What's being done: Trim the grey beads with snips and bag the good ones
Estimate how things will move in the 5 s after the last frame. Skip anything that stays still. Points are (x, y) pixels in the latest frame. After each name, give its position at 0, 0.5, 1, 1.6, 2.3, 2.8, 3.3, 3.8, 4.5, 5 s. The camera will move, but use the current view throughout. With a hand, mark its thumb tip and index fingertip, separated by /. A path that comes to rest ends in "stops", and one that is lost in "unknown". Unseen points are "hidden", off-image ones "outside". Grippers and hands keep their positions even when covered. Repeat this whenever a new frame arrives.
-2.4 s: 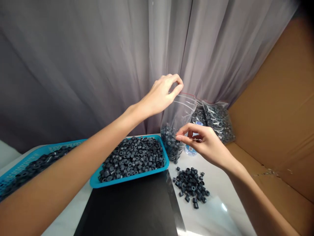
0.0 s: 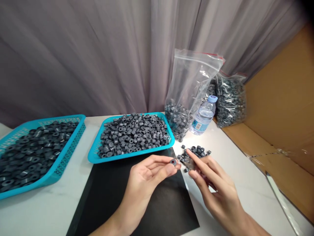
small metal snips: (190, 165) (186, 168) (185, 168) (185, 169) (187, 171) (187, 171) (187, 170) (187, 171) (191, 172) (188, 171)
grey ring bead: (174, 162) (174, 166) (176, 165) (178, 168) (179, 169) stops
left hand: (175, 164)/(172, 162) (178, 169)/(177, 161) (176, 167)/(176, 162) (178, 168)/(179, 164) (178, 168)/(181, 166) (176, 167)/(176, 165) stops
right hand: (194, 175)/(190, 153) (192, 181)/(187, 159) (191, 177)/(186, 157) (193, 175)/(187, 159) (194, 176)/(190, 160) (196, 177)/(191, 161) (194, 177)/(191, 159) (194, 176)/(191, 161) (196, 177)/(194, 161) (194, 177)/(191, 159)

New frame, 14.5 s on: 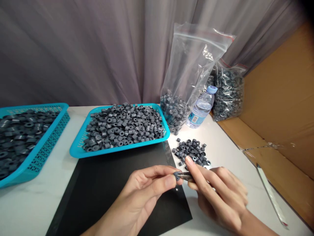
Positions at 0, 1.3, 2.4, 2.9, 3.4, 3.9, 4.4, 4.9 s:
small metal snips: (186, 176) (192, 177) (186, 176) (188, 176) (186, 176) (186, 177) (194, 172) (193, 158)
left hand: (169, 174)/(167, 171) (170, 175)/(168, 172) (169, 176)/(167, 172) (170, 177)/(167, 173) (169, 176)/(166, 171) (170, 177)/(168, 174) (169, 176)/(168, 172) (179, 183)/(178, 184)
right hand: (194, 178)/(191, 163) (198, 176)/(194, 166) (193, 178)/(189, 162) (195, 178)/(190, 165) (194, 178)/(193, 162) (194, 179)/(190, 163) (199, 172)/(198, 160) (197, 162)/(197, 146)

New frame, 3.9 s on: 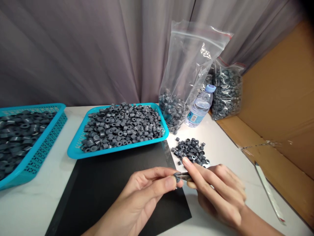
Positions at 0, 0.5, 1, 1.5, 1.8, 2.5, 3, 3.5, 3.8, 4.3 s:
small metal snips: (185, 176) (193, 172) (192, 157) (182, 158) (179, 157) (190, 169) (183, 163) (181, 164) (169, 171) (162, 173)
grey ring bead: (177, 178) (177, 175) (178, 181) (167, 176) (166, 179) (173, 183) (166, 175) (164, 170) (161, 168) outside
left hand: (168, 177)/(167, 173) (168, 176)/(167, 172) (178, 183)/(177, 184) (167, 178)/(174, 169) (169, 182)/(177, 178) (176, 193)/(179, 179) (166, 179)/(176, 173) (160, 177)/(167, 162) (158, 173)/(162, 160) (180, 17)/(182, 4)
right hand: (193, 178)/(189, 163) (198, 172)/(196, 159) (196, 161)/(196, 146) (189, 162)/(186, 146) (185, 165)/(179, 148) (186, 176)/(181, 162) (180, 166)/(179, 164) (176, 167)/(175, 168) (171, 178)/(167, 170) (164, 174)/(160, 168)

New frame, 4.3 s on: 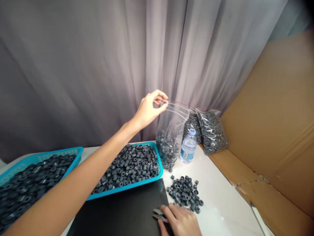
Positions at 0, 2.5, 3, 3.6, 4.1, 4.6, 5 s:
small metal snips: (162, 216) hidden hidden (159, 224) stops
small handful of grey beads: hidden hidden hidden hidden hidden (123, 169) (136, 182)
left hand: (167, 109)/(168, 103) (105, 153)/(106, 154) (110, 156)/(111, 156) (113, 158)/(112, 157) (111, 151)/(108, 158) (128, 161)/(124, 166) (138, 170)/(146, 177)

